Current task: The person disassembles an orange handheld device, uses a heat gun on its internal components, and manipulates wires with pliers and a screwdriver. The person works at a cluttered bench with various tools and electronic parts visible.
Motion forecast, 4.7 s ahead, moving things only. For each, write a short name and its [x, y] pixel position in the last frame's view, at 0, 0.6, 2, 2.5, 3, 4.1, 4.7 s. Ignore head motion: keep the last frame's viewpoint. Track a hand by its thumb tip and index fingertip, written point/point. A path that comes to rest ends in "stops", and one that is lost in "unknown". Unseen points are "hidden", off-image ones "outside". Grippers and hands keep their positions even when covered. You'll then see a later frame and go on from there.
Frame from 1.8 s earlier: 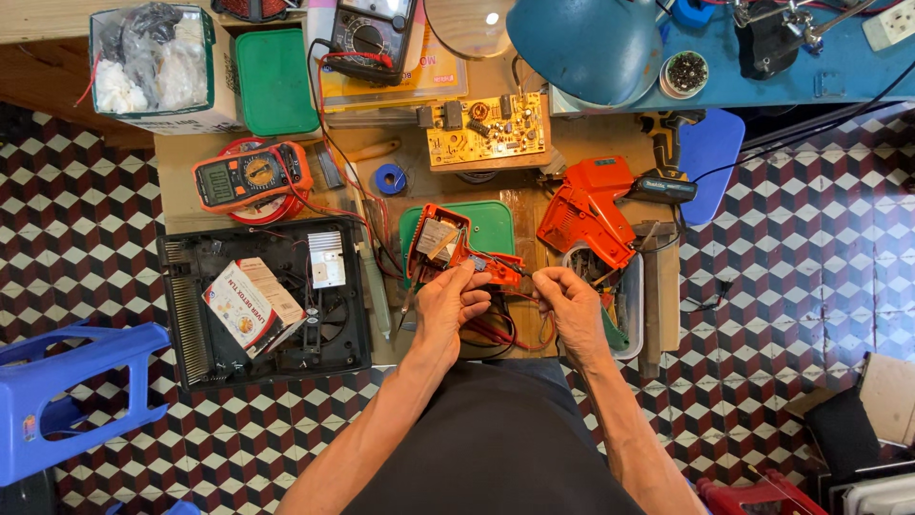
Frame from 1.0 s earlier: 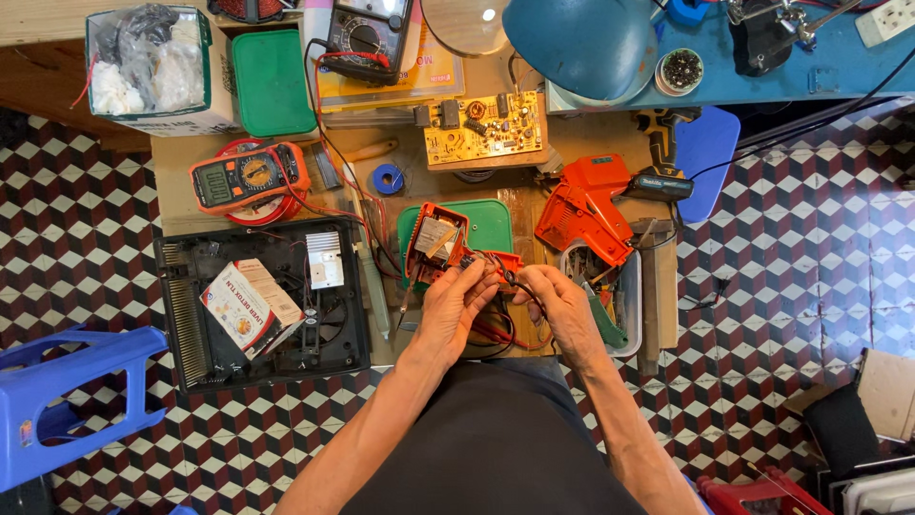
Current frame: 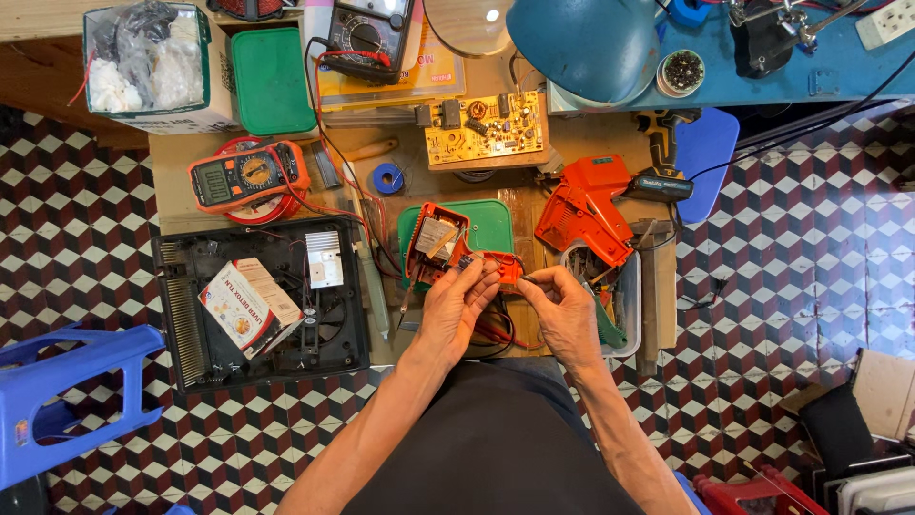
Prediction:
black power cord: [529, 279] [530, 281] [540, 278] [565, 288] [563, 279] [561, 287] [568, 276]
left hand: [473, 263]/[483, 261] [466, 259]/[479, 260] [506, 263]/[504, 254] [505, 261]/[501, 258] [503, 262]/[499, 259] [553, 291]/[554, 279] [549, 277]/[548, 270]
right hand: [521, 284]/[525, 284] [523, 284]/[528, 283] [538, 287]/[541, 261] [598, 284]/[579, 276] [584, 292]/[574, 281] [580, 288]/[570, 279] [594, 289]/[582, 286]

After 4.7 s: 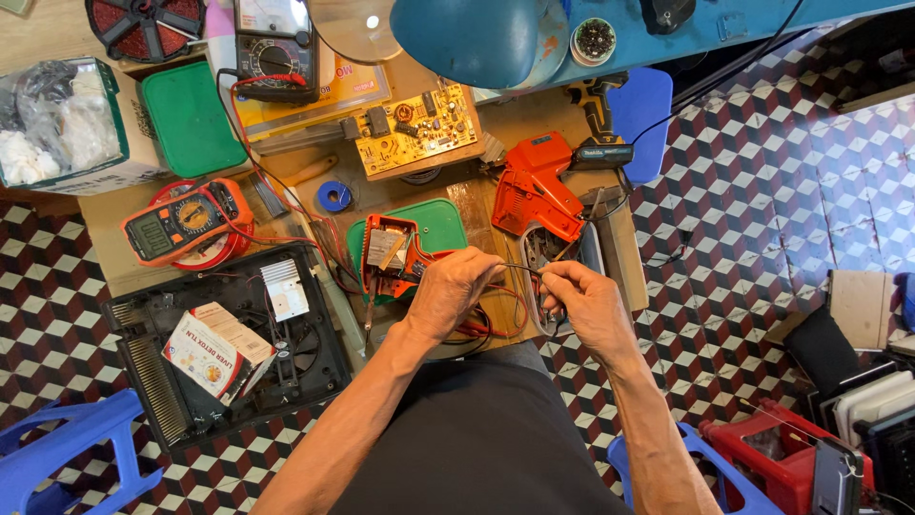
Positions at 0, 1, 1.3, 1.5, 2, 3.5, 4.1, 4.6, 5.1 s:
black power cord: [522, 267] [512, 273] [509, 283] [509, 287] [507, 288] [507, 313] stops
green-handled pliers: hidden hidden hidden hidden hidden [567, 288] [565, 295] [595, 283] [593, 262]
left hand: [501, 273]/[499, 266] [420, 262]/[420, 244] [440, 288]/[436, 283] [453, 299]/[449, 296] [441, 297]/[439, 294] [463, 278]/[468, 277] stops
right hand: [549, 276]/[538, 274] [554, 278]/[543, 276] [545, 289]/[533, 285] [544, 292]/[533, 289] [543, 294]/[534, 289] [578, 286]/[576, 283] [568, 303]/[578, 299] [608, 276]/[603, 267] [561, 292]/[561, 295]

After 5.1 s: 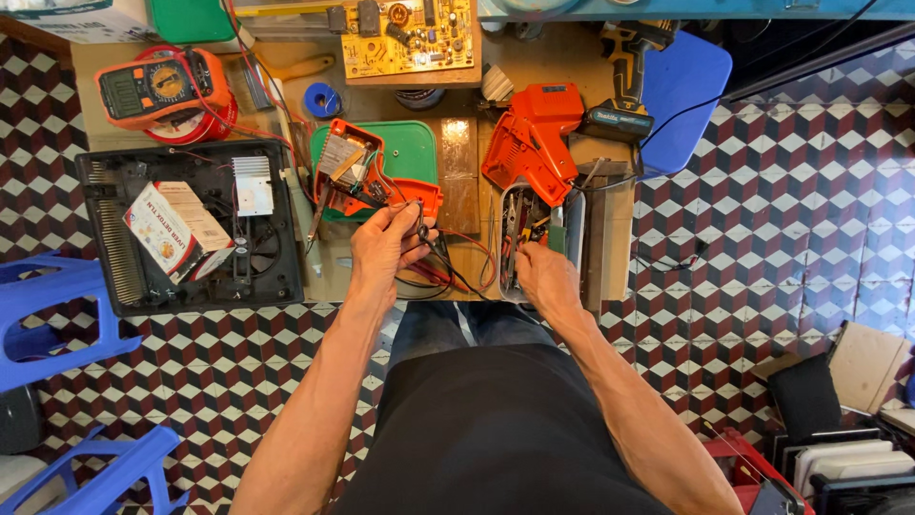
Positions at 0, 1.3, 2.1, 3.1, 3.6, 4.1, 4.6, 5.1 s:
intact orange soldering gun: [548, 107] [548, 107] [548, 107] [548, 107] [548, 106] [558, 100] [616, 112] [523, 194]
green-handled pliers: [555, 229] [548, 230] [528, 257] [528, 257] [528, 257] [528, 257] [528, 257] hidden
right hand: [518, 255]/[519, 259] [539, 240]/[558, 228] [671, 140]/[688, 123] [614, 175]/[606, 177] [554, 130]/[563, 138] [555, 115]/[559, 131] [610, 182]/[618, 178] [491, 245]/[495, 236]

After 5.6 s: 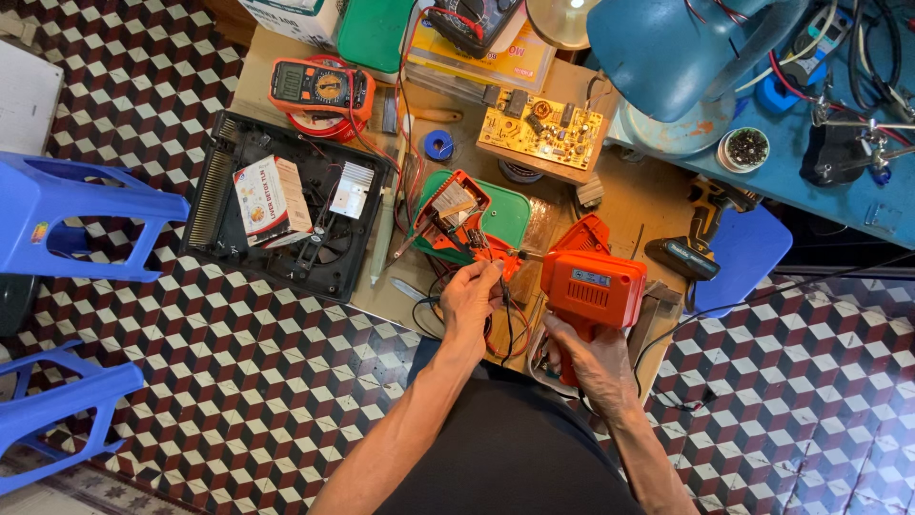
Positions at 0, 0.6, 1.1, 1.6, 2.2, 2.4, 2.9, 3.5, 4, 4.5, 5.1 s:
intact orange soldering gun: [592, 290] [576, 290] [581, 292] [578, 292] [573, 291] [574, 291] [571, 286] stops
right hand: [547, 322]/[551, 322] [536, 323]/[542, 313] [536, 326]/[544, 318] [538, 327]/[543, 319] [532, 325]/[540, 320] [534, 324]/[540, 317] [533, 321]/[539, 318] stops

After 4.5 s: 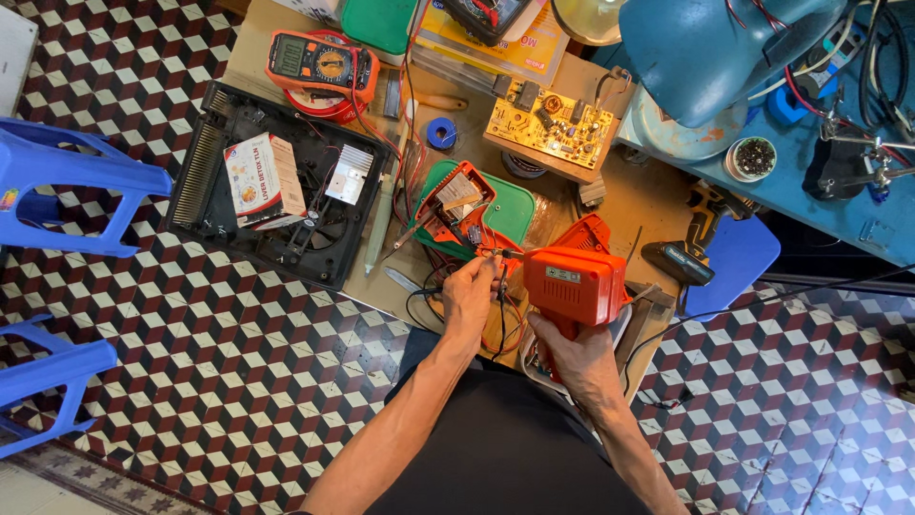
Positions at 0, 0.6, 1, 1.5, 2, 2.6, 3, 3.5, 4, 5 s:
black power cord: [503, 310] [503, 310] [503, 310] [503, 311] [499, 313] [497, 314] [496, 315] [500, 315] [496, 313] [483, 320]
left hand: [494, 257]/[505, 261] [494, 258]/[506, 261] [495, 257]/[506, 264] [493, 259]/[506, 264] [491, 258]/[500, 273] [492, 262]/[496, 281] [492, 262]/[498, 279] [496, 261]/[505, 275] stops

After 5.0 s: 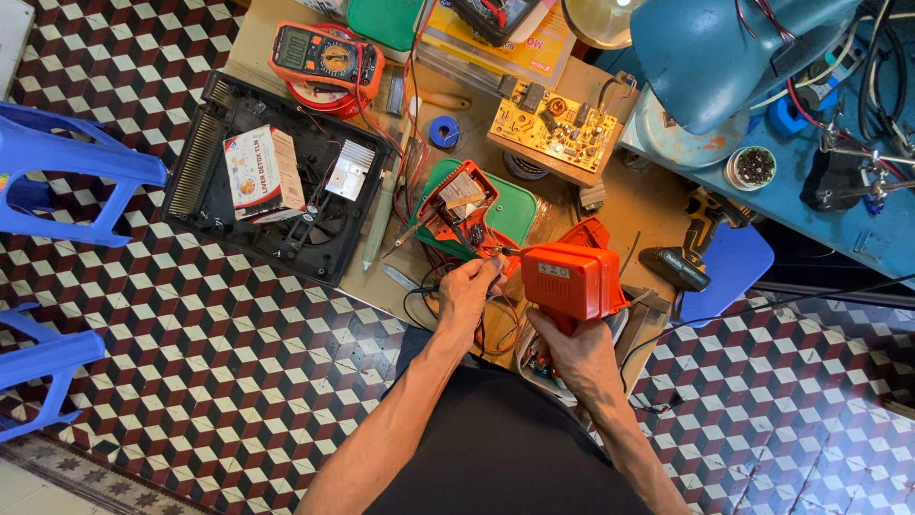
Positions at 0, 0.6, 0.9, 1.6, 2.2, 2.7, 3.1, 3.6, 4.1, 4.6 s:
black power cord: [483, 318] [480, 318] [480, 318] [478, 330] [478, 338] [477, 338] [478, 337] [475, 334] [487, 321] [492, 308]
intact orange soldering gun: [569, 282] [570, 282] [571, 282] [565, 287] [546, 298] [563, 297] [579, 290] [578, 293] [592, 306] [618, 335]
right hand: [532, 316]/[537, 314] [530, 315]/[539, 309] [530, 314]/[538, 310] [531, 318]/[542, 307] [532, 326]/[537, 308] [535, 327]/[543, 307] [536, 320]/[545, 311] [534, 325]/[543, 320] [544, 328]/[548, 325] [565, 337]/[571, 330]

